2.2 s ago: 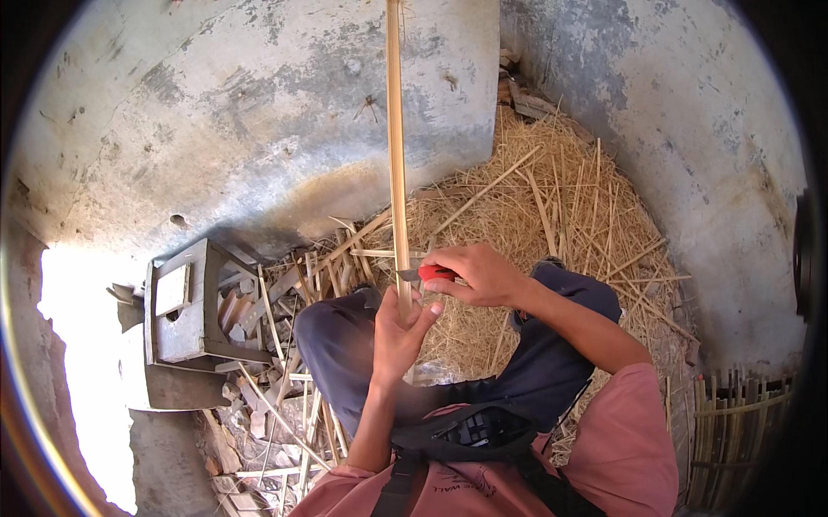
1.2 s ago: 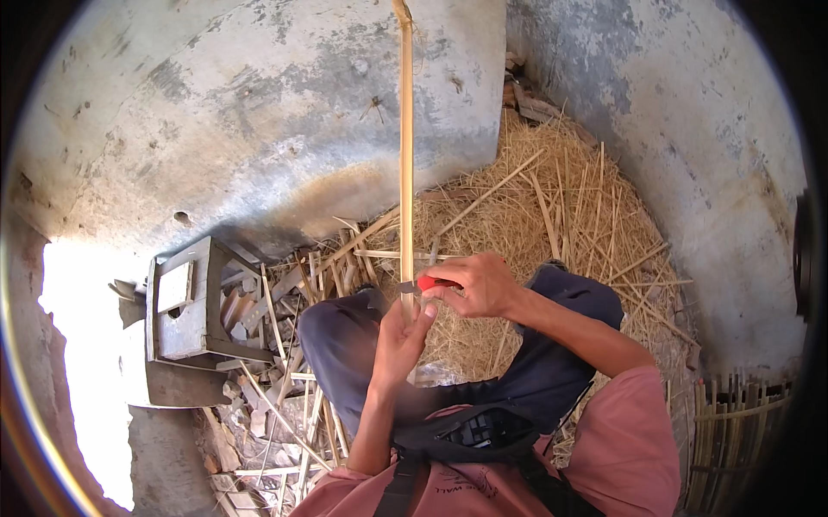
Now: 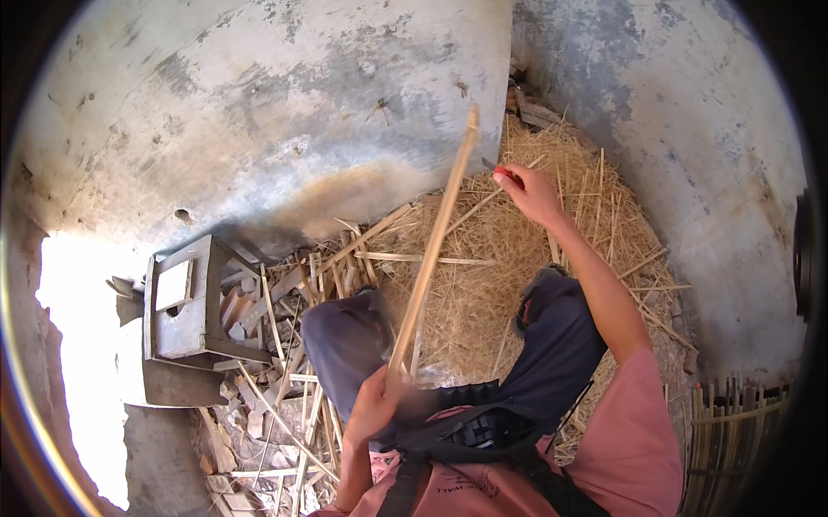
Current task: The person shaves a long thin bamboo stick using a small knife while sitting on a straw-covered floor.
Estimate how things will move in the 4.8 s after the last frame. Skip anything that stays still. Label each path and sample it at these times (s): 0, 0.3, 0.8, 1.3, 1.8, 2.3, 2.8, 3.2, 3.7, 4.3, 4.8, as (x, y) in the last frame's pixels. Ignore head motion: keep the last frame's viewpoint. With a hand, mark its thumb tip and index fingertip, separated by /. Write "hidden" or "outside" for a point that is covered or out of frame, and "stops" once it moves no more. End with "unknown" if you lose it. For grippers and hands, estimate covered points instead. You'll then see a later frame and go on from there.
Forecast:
long thin bamboo strip: (436, 243) (423, 206) (466, 192) (459, 177) (410, 161) (412, 173) (422, 197) (425, 217) (427, 246) (436, 261) (399, 243)
small red utility knife: (505, 173) (491, 202) (486, 213) (470, 229) (446, 266) (447, 263) (454, 244) (460, 223) (470, 198) (500, 190) (501, 200)
left hand: (410, 374)/(404, 382) (404, 343)/(410, 361) (435, 328)/(430, 328) (430, 297)/(429, 306) (423, 287)/(421, 290) (409, 292)/(423, 299) (408, 319)/(418, 330) (403, 339)/(411, 352) (399, 364)/(406, 376) (394, 382)/(403, 391) (395, 342)/(402, 350)
right hand: (496, 178)/(502, 176) (477, 206)/(477, 203) (459, 222)/(458, 221) (455, 243)/(458, 234) (441, 279)/(441, 260) (441, 275)/(441, 258) (448, 253)/(450, 240) (454, 231)/(456, 220) (461, 202)/(465, 195) (488, 170)/(477, 183) (487, 204)/(489, 197)

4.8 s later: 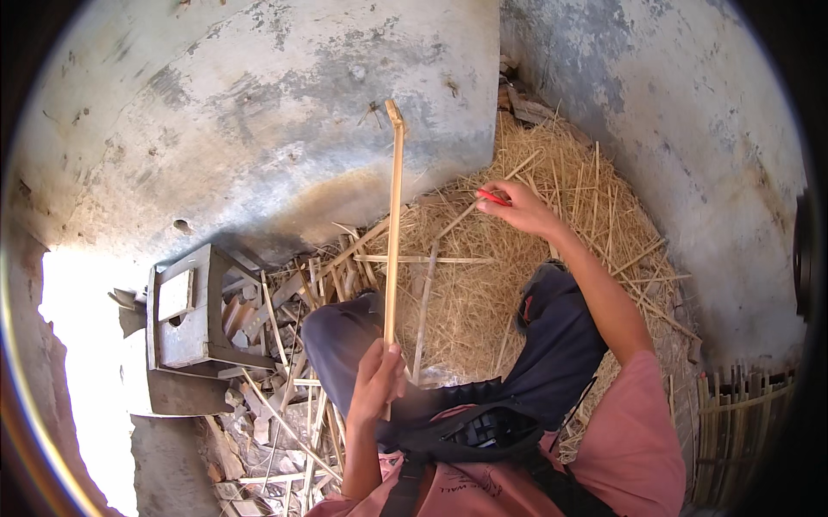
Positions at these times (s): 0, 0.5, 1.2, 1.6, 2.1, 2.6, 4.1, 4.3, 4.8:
long thin bamboo strip: (393, 246) (442, 228) (390, 197) (394, 178) (404, 178) (409, 188) (421, 225) (427, 236) (434, 256)
small red utility knife: (493, 198) (481, 206) (436, 262) (431, 281) (428, 290) (424, 289) (449, 221) (462, 197) (490, 167)
left hand: (393, 344)/(401, 352) (421, 319)/(445, 323) (391, 309)/(413, 307) (406, 308)/(416, 306) (420, 300)/(415, 313) (418, 299)/(405, 309) (397, 340)/(401, 335) (397, 353)/(401, 347) (393, 379)/(395, 375)
right hand: (479, 203)/(481, 195) (454, 212)/(447, 213) (435, 273)/(434, 259) (428, 293)/(430, 279) (426, 302)/(426, 287) (424, 301)/(425, 285) (443, 228)/(447, 222) (454, 204)/(459, 202) (482, 170)/(485, 169)

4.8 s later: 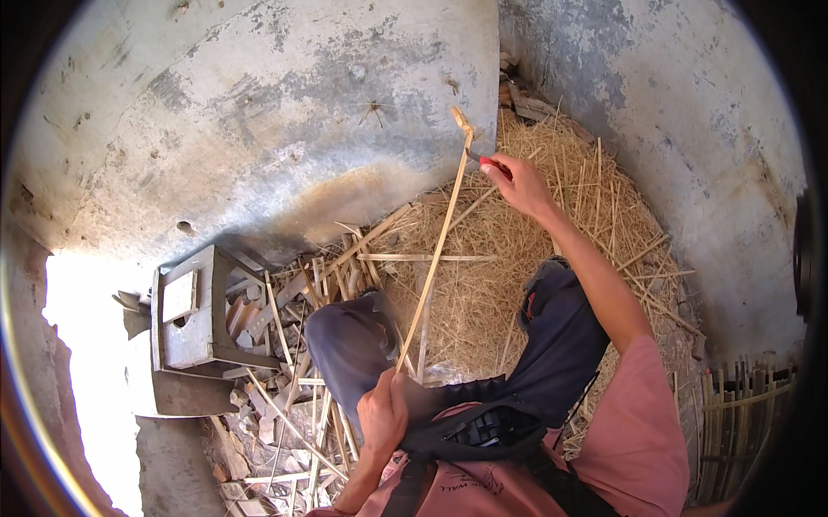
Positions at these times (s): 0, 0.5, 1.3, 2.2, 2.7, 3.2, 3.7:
long thin bamboo strip: (437, 253) (440, 259) (440, 287) (373, 186) (363, 231) (437, 241) (452, 256)
small red utility knife: (492, 164) (503, 156) (483, 206) (487, 200) (435, 263) (499, 188) (499, 205)
left hand: (397, 377)/(399, 373) (391, 380)/(390, 379) (393, 357)/(385, 354) (343, 326)/(292, 309) (396, 260)/(401, 252) (432, 269)/(432, 277) (456, 266)/(453, 251)
right hand: (484, 167)/(487, 167) (495, 160)/(498, 163) (474, 220)/(472, 201) (463, 205)/(462, 207) (422, 273)/(419, 266) (472, 183)/(464, 177) (470, 195)/(465, 199)

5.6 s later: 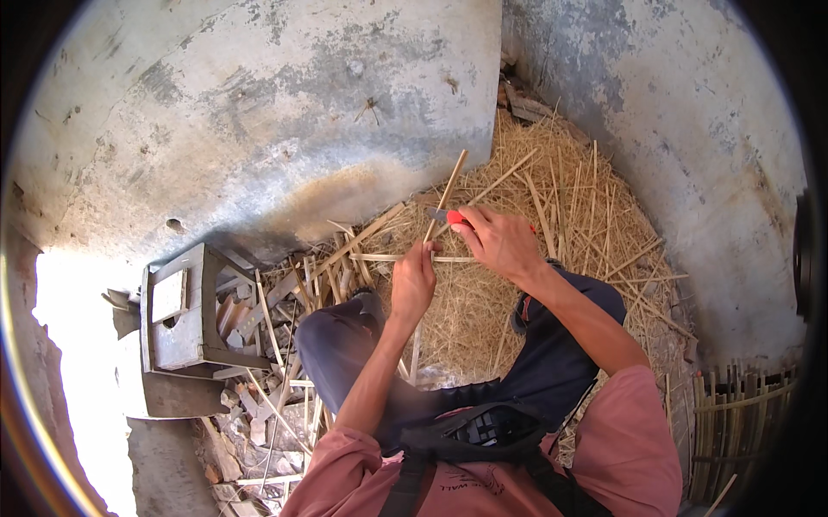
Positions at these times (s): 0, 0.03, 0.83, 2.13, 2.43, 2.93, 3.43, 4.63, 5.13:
long thin bamboo strip: (422, 253) (422, 253) (426, 256) (432, 288) (412, 270) (422, 266) (419, 262) (417, 264) (413, 270)
small red utility knife: (458, 217) (458, 217) (512, 170) (512, 194) (495, 207) (439, 272) (437, 275) (440, 266) (437, 267)
left hand: (427, 245)/(434, 249) (428, 245)/(434, 249) (435, 247)/(443, 247) (420, 315)/(433, 317) (408, 300)/(422, 307) (415, 296)/(423, 287) (412, 299)/(409, 290) (408, 307)/(409, 302) (404, 314)/(407, 311)
right hand: (457, 228)/(463, 213) (457, 227)/(463, 212) (502, 170)/(509, 167) (487, 196)/(481, 194) (477, 209)/(475, 201) (437, 284)/(442, 269) (433, 286)/(440, 272) (437, 276)/(445, 263) (434, 277)/(443, 264)

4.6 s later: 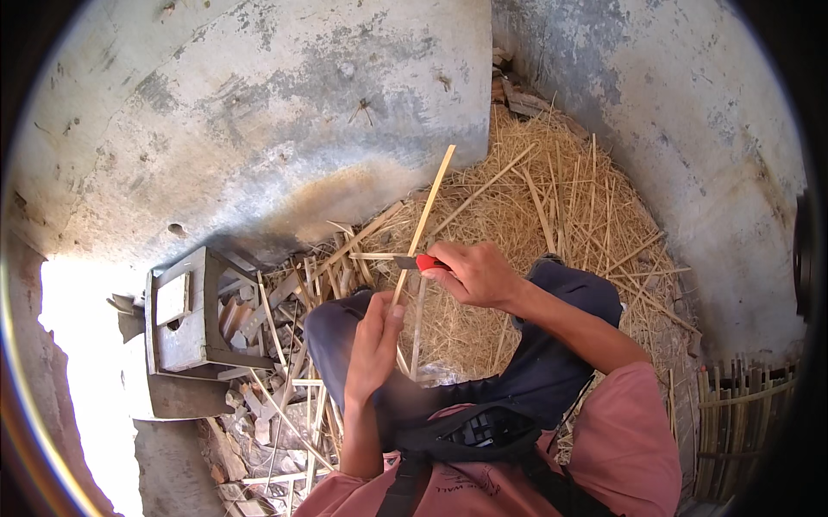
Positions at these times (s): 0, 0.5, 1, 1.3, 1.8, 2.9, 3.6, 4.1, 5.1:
long thin bamboo strip: (408, 262) (404, 268) (406, 282) (403, 297) (397, 302) (397, 304) (389, 307) (396, 310) (382, 326)
small red utility knife: (430, 264) (427, 265) (449, 221) (459, 207) (450, 213) (446, 217) (445, 233) (475, 200) (476, 228)
left hand: (399, 306)/(401, 300) (396, 312)/(399, 309) (395, 328)/(400, 326) (391, 343)/(396, 340) (386, 346)/(391, 345) (388, 348)/(391, 346) (383, 346)/(383, 341) (392, 345)/(385, 337) (370, 355)/(372, 347)
right hand: (426, 274)/(435, 261) (424, 275)/(433, 262) (440, 236)/(449, 228) (452, 218)/(458, 209) (445, 223)/(454, 214) (442, 225)/(449, 218) (438, 243)/(438, 249) (453, 211)/(450, 191) (467, 234)/(456, 233)

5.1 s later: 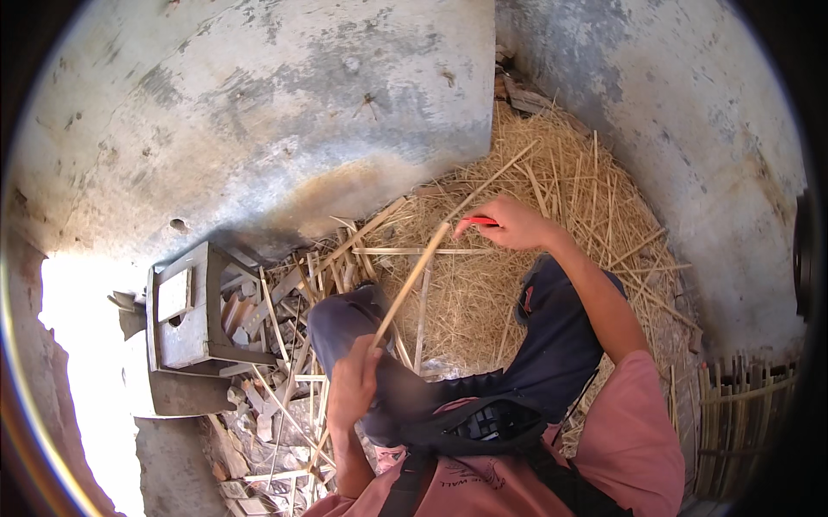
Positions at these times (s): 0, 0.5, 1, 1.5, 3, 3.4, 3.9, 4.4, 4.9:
long thin bamboo strip: (388, 319) (388, 294) (405, 275) (404, 273) (403, 300) (408, 295) (403, 319) (409, 307) (423, 306)
small red utility knife: (481, 221) (473, 202) (428, 271) (430, 265) (454, 224) (451, 226) (525, 148) (479, 201) (480, 197)
left hand: (377, 348)/(378, 340) (372, 333)/(393, 344) (389, 310)/(410, 320) (392, 307)/(407, 302) (392, 334)/(391, 324) (394, 334)/(400, 322) (383, 363)/(395, 354) (387, 351)/(412, 359) (407, 344)/(423, 358)
right hand: (473, 227)/(462, 226) (457, 217)/(459, 195) (422, 284)/(426, 265) (423, 280)/(430, 264) (449, 232)/(457, 221) (447, 235)/(450, 222) (510, 156)/(513, 161) (455, 206)/(445, 200) (457, 207)/(450, 209)

